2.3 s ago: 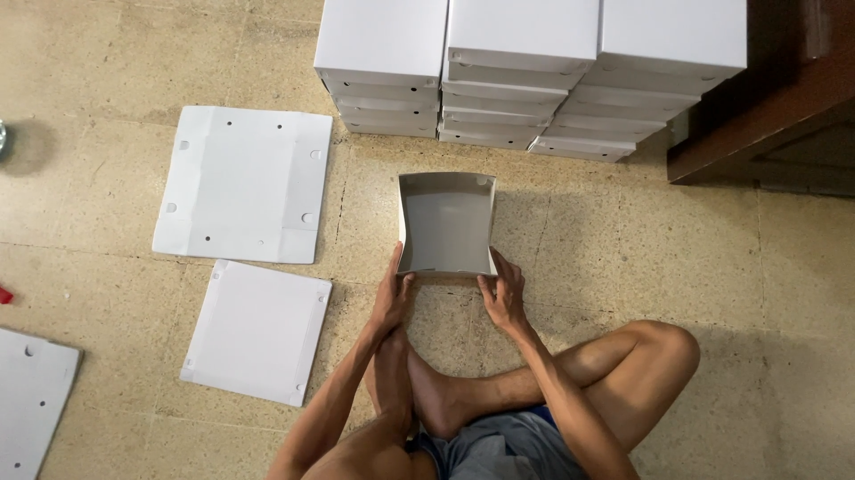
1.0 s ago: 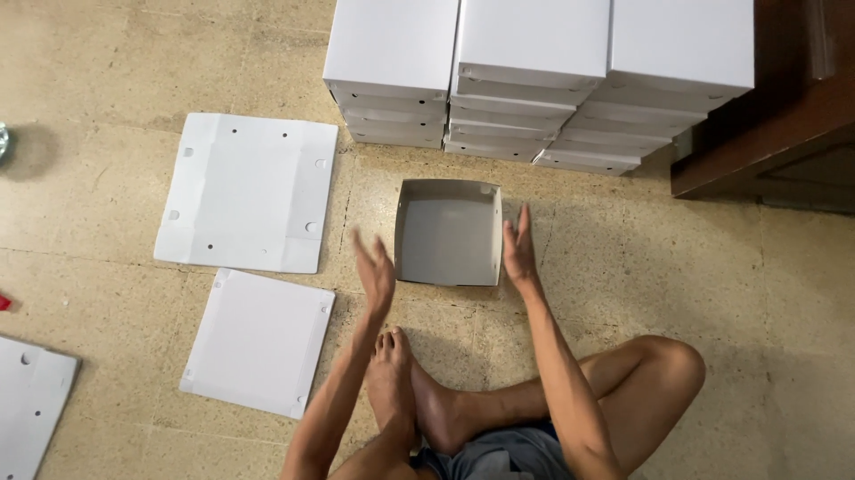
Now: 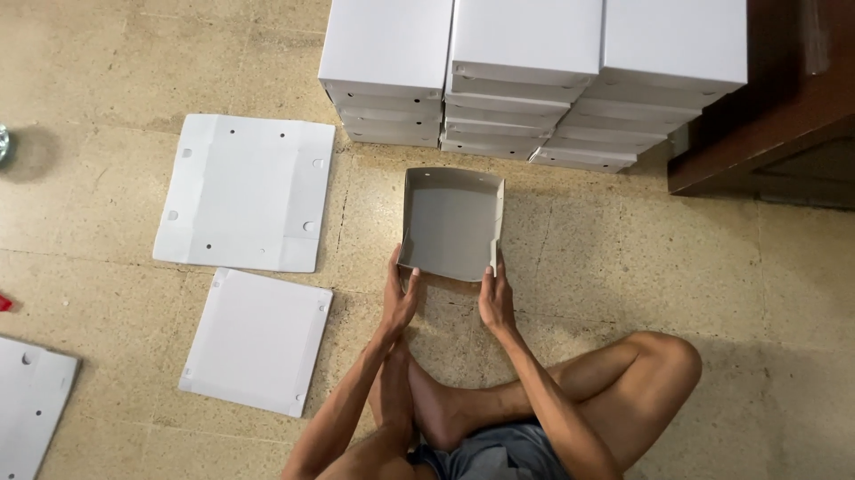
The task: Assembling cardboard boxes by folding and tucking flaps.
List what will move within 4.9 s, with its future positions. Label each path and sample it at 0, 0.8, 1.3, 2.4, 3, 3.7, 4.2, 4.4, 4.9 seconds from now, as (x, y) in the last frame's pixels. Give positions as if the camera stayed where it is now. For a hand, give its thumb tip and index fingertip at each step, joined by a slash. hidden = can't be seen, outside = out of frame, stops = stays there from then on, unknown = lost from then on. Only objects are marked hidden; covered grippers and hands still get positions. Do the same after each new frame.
open cardboard box with grey interior: (452, 225) (456, 227) (458, 222) (440, 224) (280, 183) (281, 178) stops
white and grey cardboard lid sheet: (258, 341) (258, 341) (258, 341) (258, 341) (258, 341) (258, 341) (258, 341) (258, 341) (260, 323)
left hand: (420, 266)/(401, 241) (406, 257)/(402, 264) (423, 266)/(399, 233) (380, 248)/(381, 236) (229, 220)/(235, 209) (234, 215)/(234, 205) (291, 313)/(269, 296) (316, 319)/(286, 305) (328, 319)/(286, 301)
right hand: (488, 261)/(498, 243) (500, 263)/(504, 273) (475, 271)/(502, 238) (485, 264)/(489, 242) (327, 205)/(331, 184) (320, 185)/(325, 175) (331, 300)/(337, 276) stops

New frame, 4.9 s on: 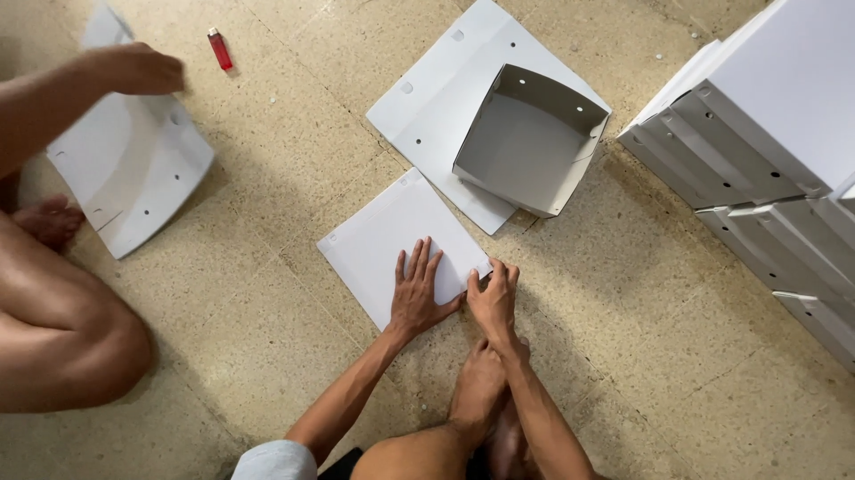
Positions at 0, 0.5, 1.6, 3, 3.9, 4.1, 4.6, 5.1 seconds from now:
white and grey cardboard lid sheet: (406, 253) (405, 252) (387, 254) (501, 289) (633, 362) (626, 360) stops
left hand: (464, 293)/(441, 251) (461, 292)/(443, 251) (434, 286)/(432, 255) (433, 252)/(439, 278) (612, 323)/(618, 278) (605, 327)/(620, 286) (618, 332)/(622, 285) (624, 338)/(632, 300)
right hand: (473, 275)/(488, 262) (475, 273)/(488, 262) (493, 262)/(470, 241) (617, 315)/(582, 283) (664, 381)/(700, 377) (649, 372)/(689, 372) (641, 366)/(683, 366) (637, 364)/(681, 365)

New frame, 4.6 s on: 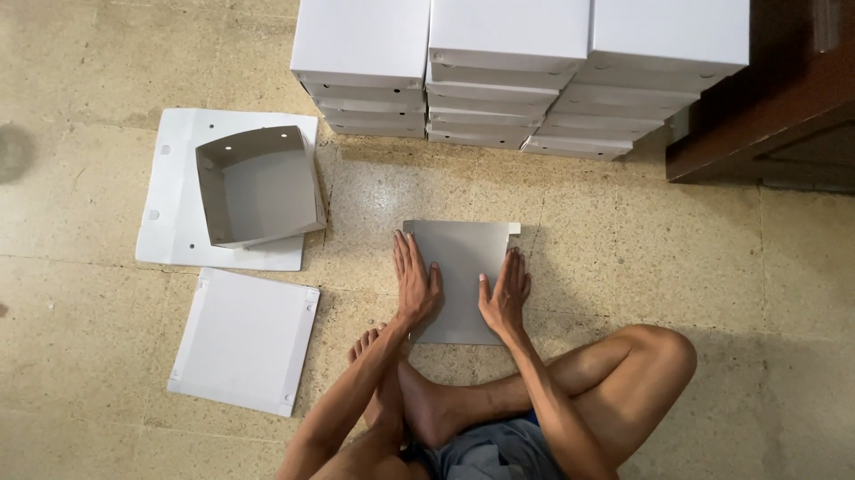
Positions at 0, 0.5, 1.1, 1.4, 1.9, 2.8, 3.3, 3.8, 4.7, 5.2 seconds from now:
left hand: (437, 267)/(410, 233) (446, 267)/(432, 237) (441, 259)/(432, 230) (412, 249)/(410, 222) (403, 314)/(399, 317) (420, 316)/(410, 306) (420, 325)/(409, 314) (418, 323)/(406, 313) stops
right hand: (482, 276)/(508, 252) (481, 276)/(508, 252) (479, 274)/(509, 250) (501, 267)/(524, 247) (443, 311)/(440, 290) (463, 310)/(457, 290) (509, 330)/(517, 328) (505, 329)/(512, 331) (500, 330)/(509, 338) (479, 348)/(494, 334)

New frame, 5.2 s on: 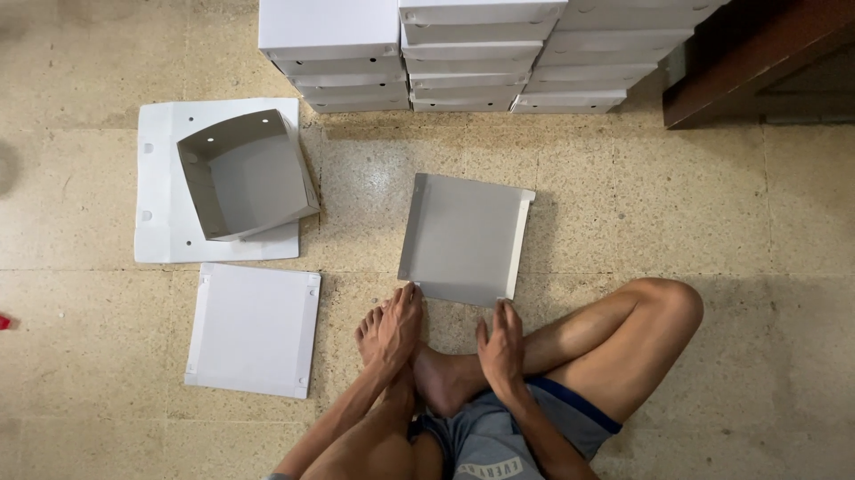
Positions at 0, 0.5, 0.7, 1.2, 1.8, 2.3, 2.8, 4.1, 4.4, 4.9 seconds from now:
left hand: (413, 301)/(403, 289) (417, 302)/(408, 292) (418, 303)/(409, 292) (415, 252)/(410, 246) (414, 187)/(411, 180) (415, 191)/(407, 179) (416, 193)/(417, 188) (426, 192)/(424, 194) (426, 193)/(424, 193) (431, 209)/(426, 187)
right hand: (481, 318)/(495, 303) (473, 321)/(492, 303) (472, 321)/(490, 303) (504, 280)/(509, 280) (515, 196)/(523, 194) (516, 197)/(523, 190) (513, 199)/(518, 190) (516, 199)/(520, 191) (504, 199)/(513, 192) (483, 207)/(501, 185)

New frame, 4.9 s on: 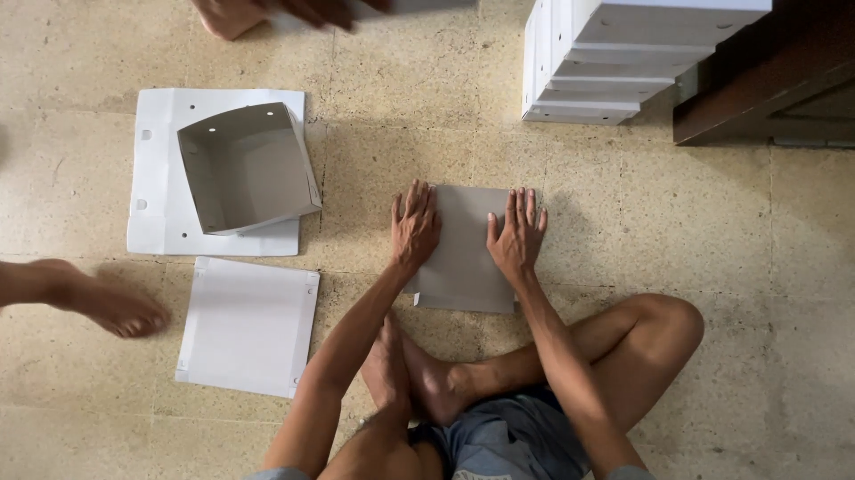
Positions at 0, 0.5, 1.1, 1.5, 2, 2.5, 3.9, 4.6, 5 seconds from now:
left hand: (437, 212)/(433, 188) (440, 213)/(435, 189) (408, 229)/(393, 212) (415, 247)/(418, 235) (424, 247)/(427, 242) (421, 246)/(421, 236) (507, 210)/(507, 211) (502, 216)/(503, 213) (503, 217)/(505, 212)
right hand: (491, 212)/(512, 191) (488, 214)/(510, 191) (524, 248)/(535, 237) (520, 250)/(523, 243) (517, 251)/(518, 242) (520, 250)/(521, 243) (524, 212)/(518, 219) (516, 212)/(510, 216) (514, 210)/(507, 213)

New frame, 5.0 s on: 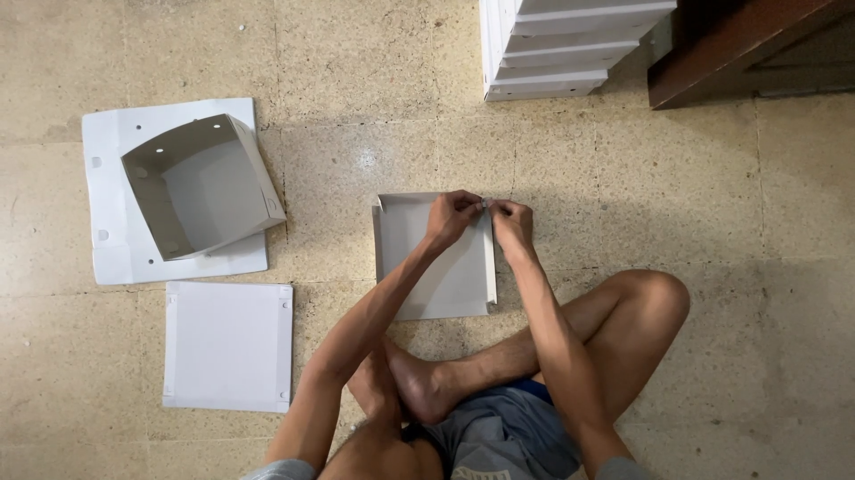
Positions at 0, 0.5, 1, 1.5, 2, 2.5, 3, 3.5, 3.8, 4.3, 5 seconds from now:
white and grey cardboard lid sheet: (434, 256) (433, 255) (434, 253) (431, 250) (429, 250) (429, 252) (431, 255) (431, 251) (415, 240) (397, 210) (427, 190)
left hand: (481, 209)/(484, 204) (483, 212)/(484, 206) (484, 211)/(484, 205) (481, 209)/(482, 204) (480, 211)/(484, 205) (478, 211)/(483, 203) (455, 231)/(461, 218) (387, 243)/(372, 222) (381, 195)/(387, 189) (439, 179)/(449, 180) (462, 262)/(464, 251)
right hand: (492, 202)/(485, 205) (492, 206)/(484, 207) (489, 204)/(484, 206) (491, 203)/(484, 204) (488, 201)/(481, 203) (482, 214)/(480, 203) (479, 207)/(484, 212) (487, 215)/(492, 223) (485, 238)/(493, 256) (473, 217)/(473, 212) (466, 247)/(469, 250)

